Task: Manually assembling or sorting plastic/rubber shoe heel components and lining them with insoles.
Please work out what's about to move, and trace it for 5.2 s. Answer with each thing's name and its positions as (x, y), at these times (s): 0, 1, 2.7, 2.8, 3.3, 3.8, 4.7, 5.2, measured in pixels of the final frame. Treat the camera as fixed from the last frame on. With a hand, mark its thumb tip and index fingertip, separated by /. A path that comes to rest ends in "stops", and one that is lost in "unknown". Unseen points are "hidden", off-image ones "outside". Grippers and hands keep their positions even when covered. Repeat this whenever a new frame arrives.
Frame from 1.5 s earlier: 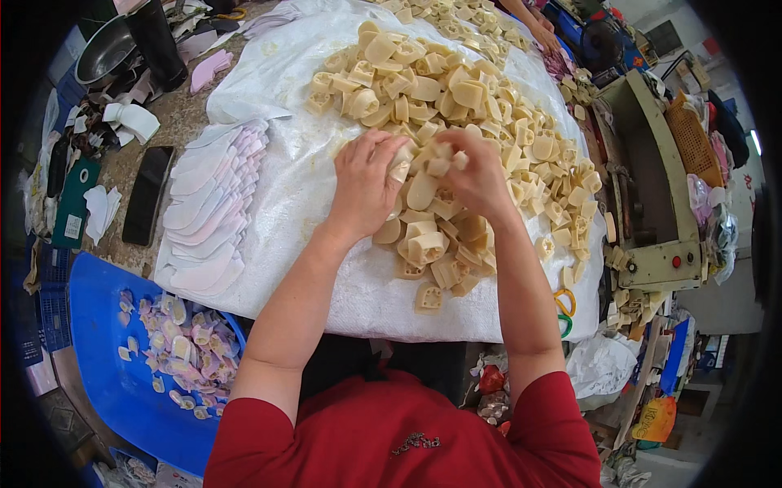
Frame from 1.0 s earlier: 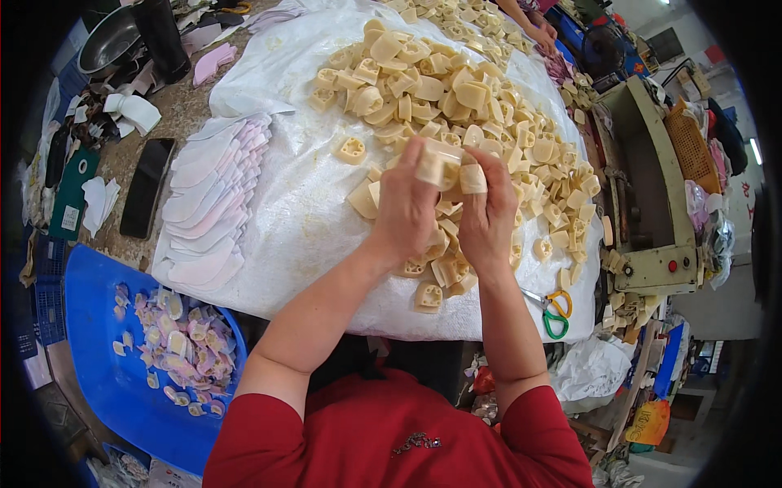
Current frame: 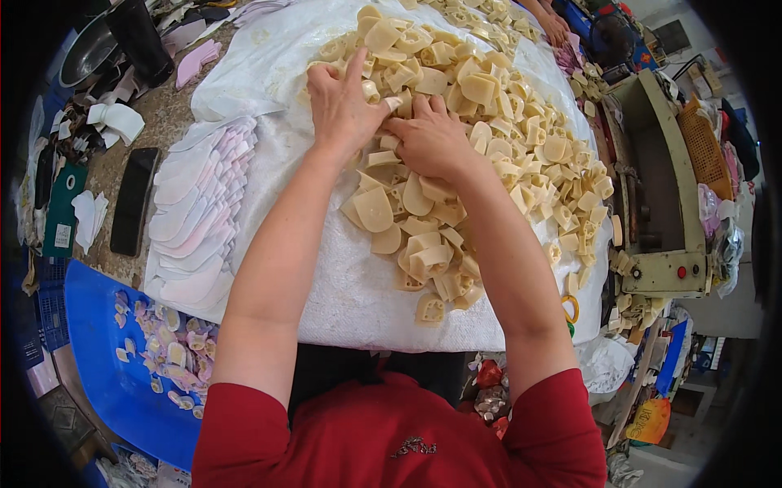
left hand: (379, 104)/(362, 53) (387, 109)/(379, 93) (442, 255)/(458, 217) (441, 249)/(456, 207) (457, 209)/(472, 151) (433, 276)/(463, 232) (454, 263)/(457, 213) (437, 250)/(465, 211)
right hand: (405, 142)/(389, 126) (407, 142)/(400, 115) (475, 246)/(467, 208) (472, 243)/(466, 214) (522, 243)/(538, 205) (499, 201)/(511, 177) (515, 193)/(504, 163) (530, 192)/(539, 170)

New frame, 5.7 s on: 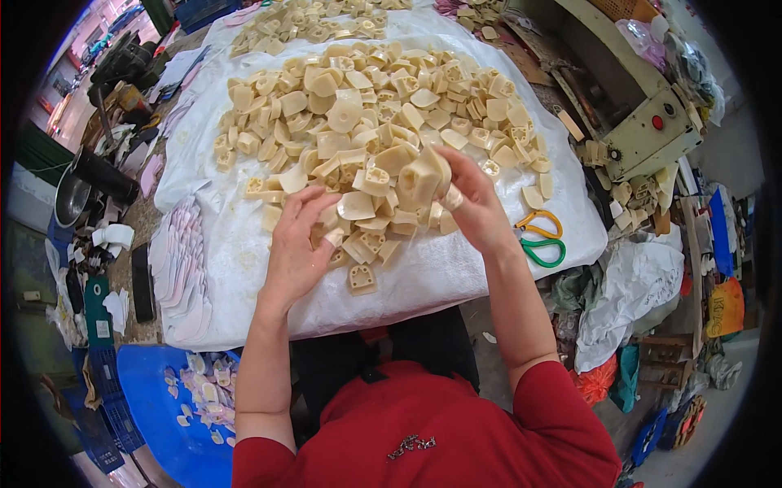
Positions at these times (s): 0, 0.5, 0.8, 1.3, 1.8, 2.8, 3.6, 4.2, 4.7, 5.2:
handful of beige plastic heels: hidden (377, 261) (364, 274) hidden hidden hidden hidden hidden hidden hidden
handful of beige plastic heels: hidden hidden hidden hidden (525, 156) (550, 164) (391, 118) hidden hidden hidden
beige plastic heel: (533, 196) (533, 196) (533, 196) (533, 196) (533, 196) (533, 196) (533, 196) (533, 196) (528, 176) hidden
left hand: (325, 234)/(333, 194) (397, 290)/(388, 241) (375, 293)/(362, 271) (342, 209)/(331, 177) (371, 257)/(376, 216) (378, 240)/(380, 214) (365, 182)/(363, 140) (324, 153)/(314, 130) (272, 164)/(260, 133) (268, 219)/(270, 194)
right hand: (433, 188)/(426, 149) (394, 255)/(379, 247) (373, 271)/(366, 267) (407, 206)/(406, 171) (512, 173)/(535, 140) (562, 157)/(558, 152) (382, 130)/(386, 104) (458, 137)/(470, 109) (526, 179)/(524, 163) (482, 158)/(485, 121)

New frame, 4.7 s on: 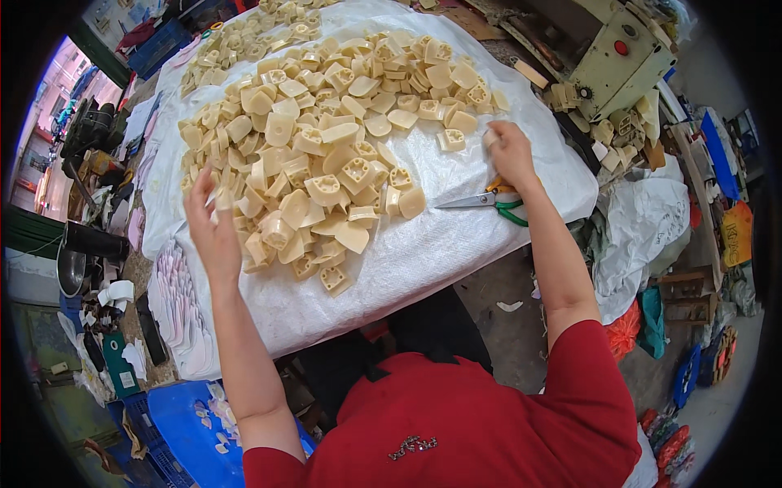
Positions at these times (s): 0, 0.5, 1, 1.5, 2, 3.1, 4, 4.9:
handful of beige plastic heels: hidden (452, 106) (457, 95) (321, 104) hidden hidden hidden hidden
handful of beige plastic heels: hidden hidden hidden hidden hidden (458, 86) (402, 117) (361, 152)
left hand: (225, 194)/(209, 168) (242, 243)/(239, 219) (246, 239)/(244, 212) (260, 187)/(251, 156) (270, 187)/(249, 155) (355, 252)/(329, 213) (365, 206)/(335, 161) (331, 196)/(347, 157)
right hand: (495, 140)/(489, 124) (442, 130)/(435, 91) (461, 111)/(457, 87) (312, 108)/(325, 72) (315, 114)/(309, 81) (473, 94)/(463, 63) (383, 123)/(388, 81) (371, 166)/(361, 107)

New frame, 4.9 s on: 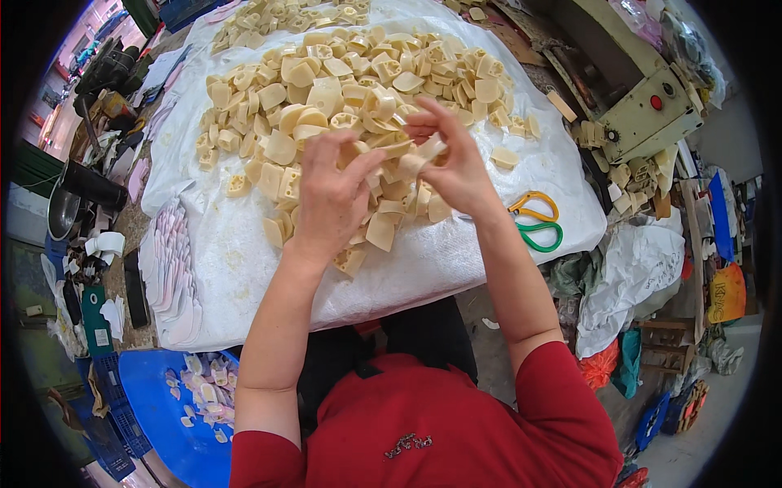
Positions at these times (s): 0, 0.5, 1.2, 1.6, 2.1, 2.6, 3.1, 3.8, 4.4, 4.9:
handful of beige plastic heels: hidden (528, 126) (518, 122) (525, 120) (524, 105) (518, 112) (495, 93) hidden hidden hidden
left hand: (361, 184)/(389, 148) (323, 196)/(343, 147) (327, 226)/(312, 193) (321, 228)/(315, 194) (320, 229)/(318, 192) (320, 232)/(317, 194) (319, 231)/(319, 192) (321, 231)/(321, 190) (329, 226)/(328, 191) (308, 232)/(281, 202)
right hand: (408, 163)/(411, 102) (464, 148)/(470, 114) (518, 135)/(513, 115) (522, 126)/(523, 108) (516, 112)/(524, 93) (509, 111)/(522, 100) (494, 90)/(494, 66) (393, 63)/(383, 22) (383, 88)/(393, 27) (448, 168)/(445, 147)

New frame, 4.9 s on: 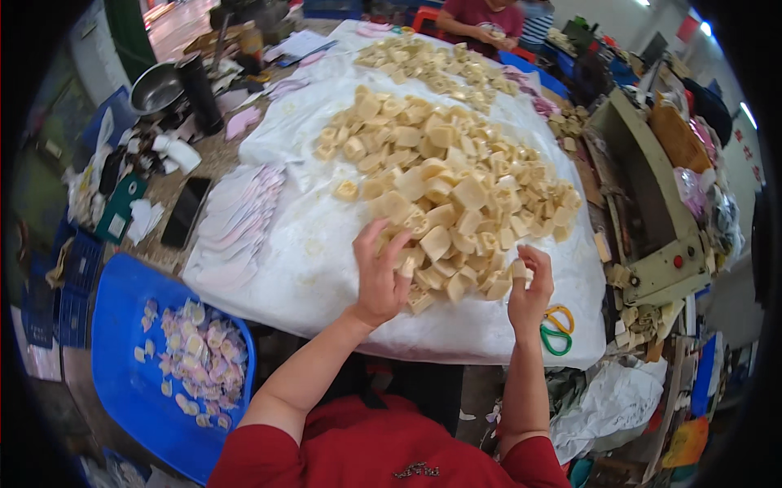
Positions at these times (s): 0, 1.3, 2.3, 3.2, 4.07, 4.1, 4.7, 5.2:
green and orange scissors: (552, 328) (556, 288) (579, 310) stops
left hand: (402, 263)/(400, 228) outside outside (207, 298)/(213, 285) (202, 264)/(207, 253) (202, 262)/(207, 251) (206, 256)/(212, 241) (205, 254)/(215, 240)
right hand: (518, 263)/(524, 247) (569, 296)/(569, 284) (537, 289)/(544, 268) (527, 296)/(533, 279) (526, 291)/(534, 278) (526, 291)/(533, 278) (525, 294)/(531, 280) (525, 299)/(532, 284)

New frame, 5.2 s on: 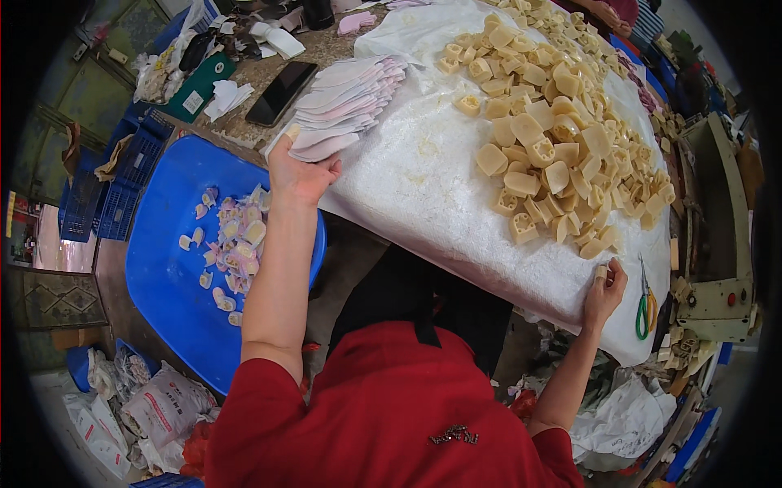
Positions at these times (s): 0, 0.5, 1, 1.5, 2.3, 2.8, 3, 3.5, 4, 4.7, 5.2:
stack of pale pink fabric strips: (346, 105) (348, 93) (342, 99) (337, 108) (385, 165) (388, 164) (386, 162) (384, 141) (390, 143) (404, 129) (404, 129)
small bunch of pale fabric strips: hidden hidden hidden hidden (351, 222) (356, 215) (351, 219) (294, 209) (386, 133) (409, 126) (409, 126)
single pale fabric strip: hidden hidden hidden hidden (438, 98) (440, 101) (440, 101) (440, 101) (440, 101) (441, 109) (483, 62)
left hand: (302, 130)/(313, 121) (296, 120)/(310, 111) (299, 118)/(310, 111) (286, 140)/(303, 127) (353, 215)/(343, 194) (360, 213)/(347, 194) (357, 216)/(344, 195) (273, 219)/(271, 193) (363, 137)/(336, 112) (412, 171)/(438, 135) (417, 166)/(417, 99)
right hand: (603, 272)/(612, 260) (604, 221)/(617, 203) (412, 82)/(413, 90) (386, 56)/(410, 66) (428, 139)/(459, 128) (422, 167)/(423, 118) (400, 192)/(388, 165) (411, 189)/(394, 154) (418, 146)/(431, 104) (473, 129)/(462, 119) (503, 82)/(497, 62)

